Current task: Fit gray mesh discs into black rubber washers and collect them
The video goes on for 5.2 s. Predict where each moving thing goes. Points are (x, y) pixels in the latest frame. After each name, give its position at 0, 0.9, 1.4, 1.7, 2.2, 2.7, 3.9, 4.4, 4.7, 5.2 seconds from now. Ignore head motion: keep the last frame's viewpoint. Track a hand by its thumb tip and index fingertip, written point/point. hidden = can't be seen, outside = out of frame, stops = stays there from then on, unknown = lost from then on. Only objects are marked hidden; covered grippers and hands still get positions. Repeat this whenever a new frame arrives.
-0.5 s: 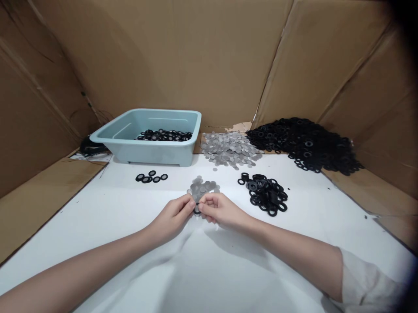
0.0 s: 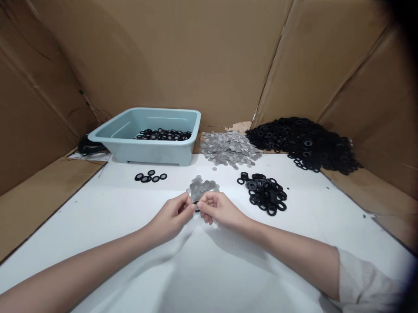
black rubber washer with gray mesh: (197, 208) (194, 207) (195, 209) (197, 213) (195, 210) (197, 218) (155, 174) stops
black rubber washer: hidden hidden hidden hidden hidden hidden hidden hidden (245, 173) (232, 172)
gray mesh disc: hidden hidden hidden hidden hidden hidden hidden (188, 186) (191, 197) (194, 197)
left hand: (196, 206)/(188, 215) (196, 209)/(191, 215) (196, 212)/(192, 217) (195, 213)/(193, 218) (195, 213)/(192, 219) (195, 218)/(192, 222) (189, 190)/(191, 193) (187, 186)/(190, 190) (190, 200)/(194, 203) (191, 200)/(195, 199)
right hand: (195, 205)/(201, 210) (197, 206)/(191, 205) (197, 210)/(187, 209) (199, 211)/(189, 212) (198, 211)/(189, 212) (198, 211)/(188, 216) (244, 177)/(245, 176) (252, 172)/(247, 171) (252, 173)/(249, 178) (233, 173)/(233, 176)

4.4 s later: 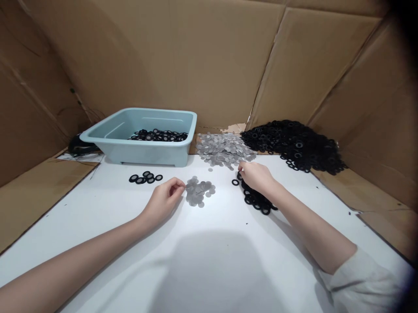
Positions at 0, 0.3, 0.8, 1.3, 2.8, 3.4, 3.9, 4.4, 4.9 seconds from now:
black rubber washer: hidden (241, 174) (228, 172) (188, 199) (191, 207) (192, 208) stops
gray mesh disc: (184, 187) (188, 198) (190, 198) (188, 202) (191, 208) stops
left hand: (183, 187)/(186, 191) (186, 201)/(190, 204) (187, 201)/(191, 199) (188, 201)/(186, 200) (189, 200)/(185, 213) (192, 206)/(182, 214) (191, 203)/(187, 215) (193, 206)/(183, 214) (192, 202)/(187, 216)
right hand: (246, 172)/(242, 172) (247, 174)/(244, 179) (228, 174)/(229, 177) (188, 205)/(191, 204) (190, 214)/(195, 213) (193, 210)/(196, 212) stops

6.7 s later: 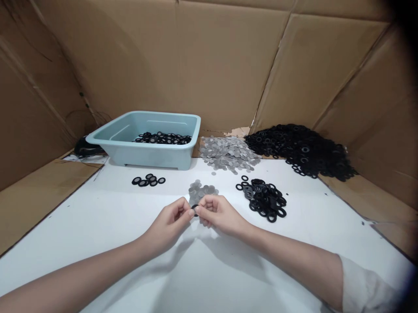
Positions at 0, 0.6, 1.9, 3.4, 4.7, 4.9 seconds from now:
black rubber washer: (195, 210) (195, 209) (193, 224) (143, 176) stops
gray mesh disc: (195, 211) (195, 209) hidden (143, 176) stops
black rubber washer: hidden hidden hidden (243, 177) (223, 180) (211, 189)
gray mesh disc: hidden hidden hidden hidden (191, 185) (191, 196)
left hand: (194, 209)/(185, 219) (194, 209)/(184, 219) (194, 223)/(188, 229) (193, 190)/(195, 190) (191, 186)/(191, 186) (192, 197)/(193, 196)
right hand: (195, 208)/(201, 214) (197, 212)/(190, 205) (199, 221)/(191, 225) (253, 176)/(242, 171) (221, 180)/(224, 179) (208, 189)/(213, 190)

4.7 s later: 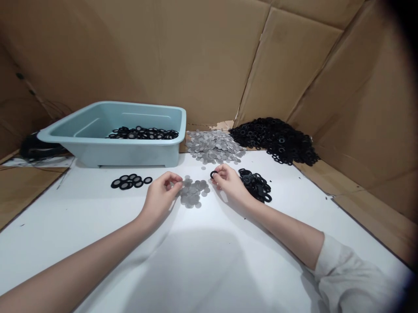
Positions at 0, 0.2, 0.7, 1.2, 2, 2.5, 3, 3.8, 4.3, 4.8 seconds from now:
black rubber washer: (214, 175) (203, 186) (192, 203) (192, 204) (195, 203) (192, 206) (193, 211) (194, 205) (195, 210) (194, 210)
gray mesh disc: (182, 183) (184, 195) (189, 201) (191, 207) (195, 205) (192, 207) (193, 211) (194, 205) (195, 210) (194, 211)
left hand: (182, 185)/(182, 185) (185, 195)/(186, 195) (189, 202)/(189, 199) (193, 204)/(185, 213) (194, 203)/(186, 216) (189, 199)/(184, 215) (193, 201)/(184, 216) (193, 203)/(184, 212) (195, 202)/(189, 214) (194, 207)/(185, 214)
right hand: (213, 175)/(215, 174) (201, 186)/(205, 186) (190, 210)/(195, 208) (191, 207)/(195, 207) (194, 205)/(200, 204) (191, 218)/(198, 212) (191, 212)/(199, 215) (195, 204)/(200, 210) stops

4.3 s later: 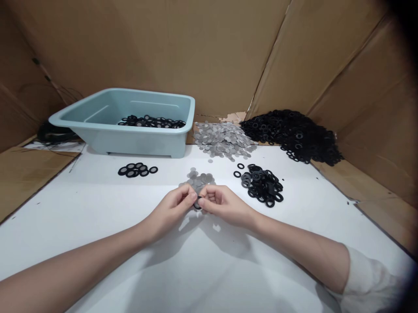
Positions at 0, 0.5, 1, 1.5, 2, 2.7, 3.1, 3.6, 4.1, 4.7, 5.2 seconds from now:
black rubber washer: (198, 203) (197, 202) (197, 204) (198, 204) (198, 200) (199, 199) (201, 194) (200, 197) (199, 200) (198, 194) (195, 199)
gray mesh disc: (198, 203) (197, 203) (197, 204) (198, 205) (198, 201) (200, 201) (201, 195) (201, 198) (199, 201) (198, 194) (195, 200)
right hand: (197, 201)/(202, 205) (198, 200)/(202, 204) (197, 201)/(201, 205) (198, 202)/(203, 206) (197, 200)/(203, 204) (199, 198)/(205, 204) (198, 197)/(202, 196) (199, 198)/(204, 202) (198, 200)/(203, 204) (201, 196)/(196, 188) (202, 197)/(195, 194)

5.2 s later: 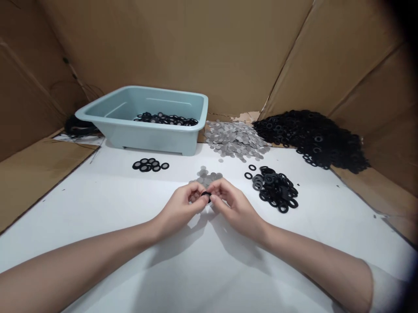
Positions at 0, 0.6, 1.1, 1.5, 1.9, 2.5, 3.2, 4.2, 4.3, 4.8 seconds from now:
black rubber washer: (206, 197) (210, 204) (205, 201) (209, 209) (207, 210) (204, 202) (204, 200) (206, 205) (207, 207) (165, 153)
gray mesh disc: (206, 198) (206, 200) (205, 202) hidden hidden hidden hidden hidden hidden (165, 153)
left hand: (209, 196)/(207, 201) (209, 203)/(206, 210) (207, 199)/(206, 205) (207, 207)/(202, 215) (206, 207)/(202, 215) (208, 205)/(207, 212) (207, 203)/(205, 210) (208, 207)/(204, 214) (207, 208)/(203, 215) (167, 154)/(168, 152)
right hand: (213, 195)/(206, 192) (214, 204)/(200, 205) (210, 202)/(202, 200) (212, 206)/(199, 211) (210, 206)/(198, 212) (212, 203)/(199, 203) (212, 205)/(198, 201) (212, 204)/(200, 207) (212, 205)/(199, 209) (245, 170)/(243, 169)

